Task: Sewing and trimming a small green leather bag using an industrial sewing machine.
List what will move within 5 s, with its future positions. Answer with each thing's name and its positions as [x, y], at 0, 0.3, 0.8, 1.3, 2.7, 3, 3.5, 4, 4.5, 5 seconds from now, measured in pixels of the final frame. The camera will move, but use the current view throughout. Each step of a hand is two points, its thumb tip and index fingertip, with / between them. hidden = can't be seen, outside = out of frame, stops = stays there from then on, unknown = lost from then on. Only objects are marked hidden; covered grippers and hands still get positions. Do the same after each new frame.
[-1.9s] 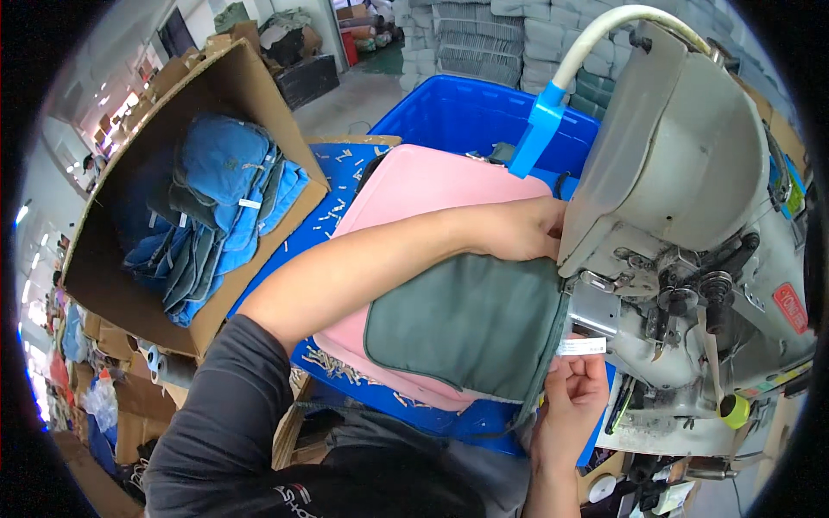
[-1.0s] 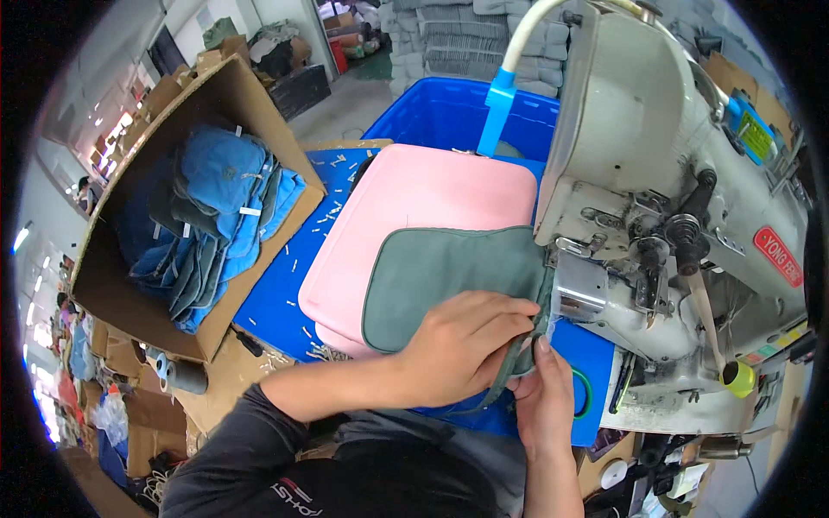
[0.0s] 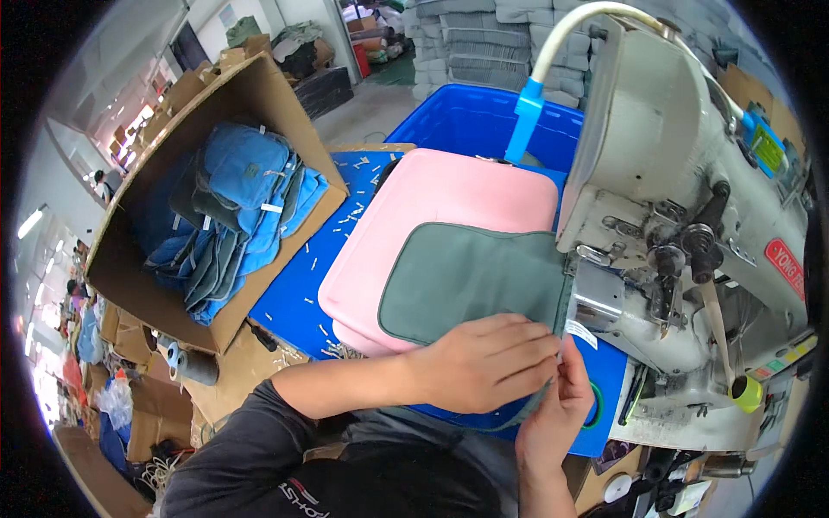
green leather bag panel: [474, 282] [473, 285] [478, 275] [479, 262] [484, 248] [484, 248] [478, 257] [466, 288] [477, 307] [487, 321]
green piping strip: [528, 407] [524, 418] [536, 402] [532, 387] [514, 373] [510, 352] [507, 352] [509, 353] [517, 370] [514, 382]
white printed label: [582, 333] [582, 333] [587, 309] hidden [597, 282] [597, 279] hidden hidden hidden hidden
left hand: [527, 379]/[545, 358] [525, 389]/[544, 364] [536, 372]/[553, 348] [539, 357]/[556, 333] [535, 331]/[555, 315] [528, 317]/[549, 302] [525, 312]/[551, 305] [531, 319]/[556, 304] [527, 328]/[563, 307] [530, 346]/[562, 319]
right hand: [545, 366]/[562, 335] [548, 368]/[563, 336] [558, 352]/[572, 321] [556, 338]/[577, 305] [548, 321]/[548, 319] [538, 322]/[537, 327] [539, 317]/[539, 321] [546, 317]/[542, 327] [558, 309]/[550, 322] [567, 309]/[557, 321]

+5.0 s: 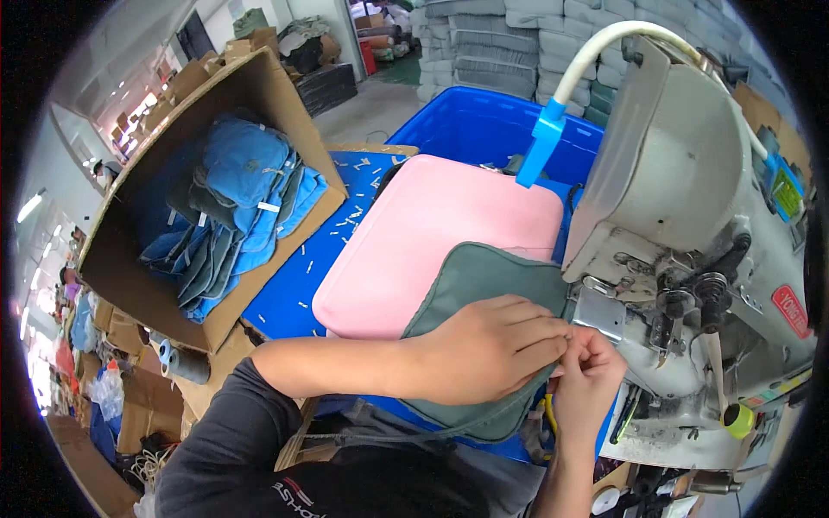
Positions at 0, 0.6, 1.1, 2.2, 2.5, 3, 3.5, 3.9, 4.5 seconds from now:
green leather bag panel: [487, 339] [492, 334] [494, 325] [494, 309] [495, 301] [494, 304] [491, 307] [490, 312] [494, 314]
green and yellow handled scissors: [552, 409] [552, 409] [552, 409] [552, 409] [559, 402] [586, 416] [585, 398] [589, 414] [550, 435]
green piping strip: [510, 403] [513, 410] [511, 401] [504, 393] [488, 401] [460, 403] [441, 400] [519, 325] [440, 393]
left hand: [529, 368]/[564, 344] [538, 374]/[561, 352] [535, 362]/[557, 343] [554, 343]/[551, 361] [556, 349]/[553, 363] [551, 351]/[548, 366] [550, 354]/[544, 369] [547, 335]/[533, 330] [566, 326]/[551, 343]
right hand: [569, 331]/[557, 343] [551, 362]/[561, 343] [553, 352]/[562, 333] [535, 395]/[547, 378] [561, 444]/[582, 407] [589, 450]/[599, 436] [576, 442]/[600, 413] [570, 447]/[562, 440] [551, 458]/[515, 445]

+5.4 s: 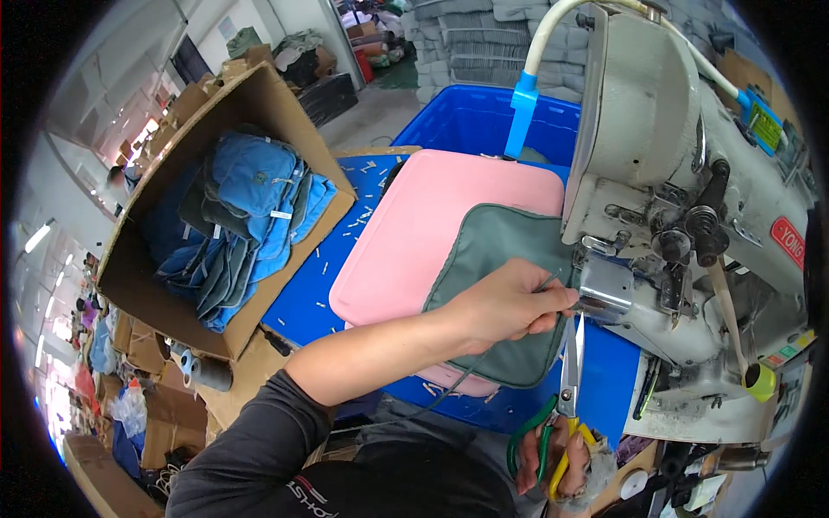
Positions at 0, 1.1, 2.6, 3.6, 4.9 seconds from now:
green and yellow handled scissors: [567, 401] [567, 400] [566, 400] [562, 399] [556, 387]
green piping strip: [461, 378] [463, 376] [558, 327] [547, 304] [547, 308]
left hand: [577, 296]/[567, 316] [576, 301]/[567, 316] [548, 326]/[563, 308] [559, 310]/[558, 302] [557, 314]/[557, 304]
right hand: [585, 430]/[538, 420] [588, 425]/[538, 417] [587, 425]/[536, 425] [579, 425]/[542, 418] [571, 410]/[532, 416]

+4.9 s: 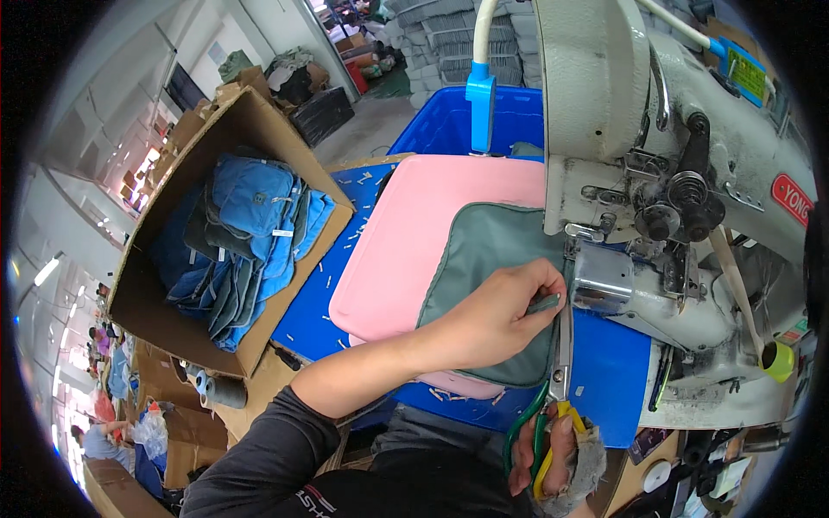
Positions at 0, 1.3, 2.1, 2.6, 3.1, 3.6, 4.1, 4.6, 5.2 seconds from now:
green and yellow handled scissors: [560, 385] [566, 387] [564, 381] [564, 371] [611, 382] [628, 370] [630, 362] [652, 338] [648, 328]
green piping strip: [544, 303] [547, 308] [541, 309] [543, 310] [543, 296] [557, 298] [553, 272] [437, 370] [435, 369]
left hand: [555, 309]/[555, 298] [546, 315]/[550, 300] [547, 313]/[549, 300] [547, 320]/[549, 300] [536, 296]/[543, 277] [547, 304]/[557, 280] [534, 274]/[548, 251] [541, 370]/[551, 343] [528, 386]/[552, 356]
right hand: [577, 407]/[539, 415] [554, 403]/[555, 415] [569, 400]/[553, 406] [587, 386]/[550, 405] [627, 408]/[613, 404] [627, 401]/[643, 398] [629, 392]/[647, 382] [646, 376]/[671, 352] [640, 370]/[672, 351]

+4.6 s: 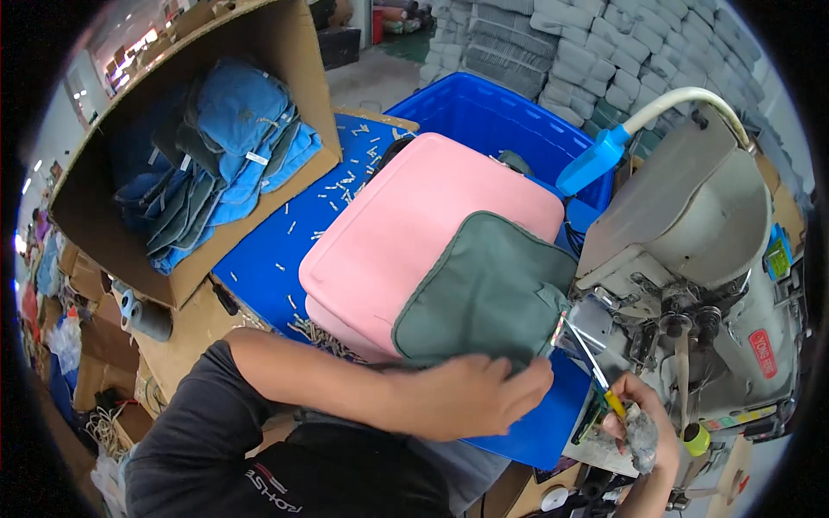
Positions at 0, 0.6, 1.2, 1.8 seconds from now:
green and yellow handled scissors: [606, 388] [605, 379] [601, 381] [601, 414]
left hand: [507, 389]/[523, 368] [494, 403]/[526, 382] stops
right hand: [596, 419]/[615, 404] [592, 412]/[617, 404] [590, 409]/[613, 409] [582, 440]/[609, 427]

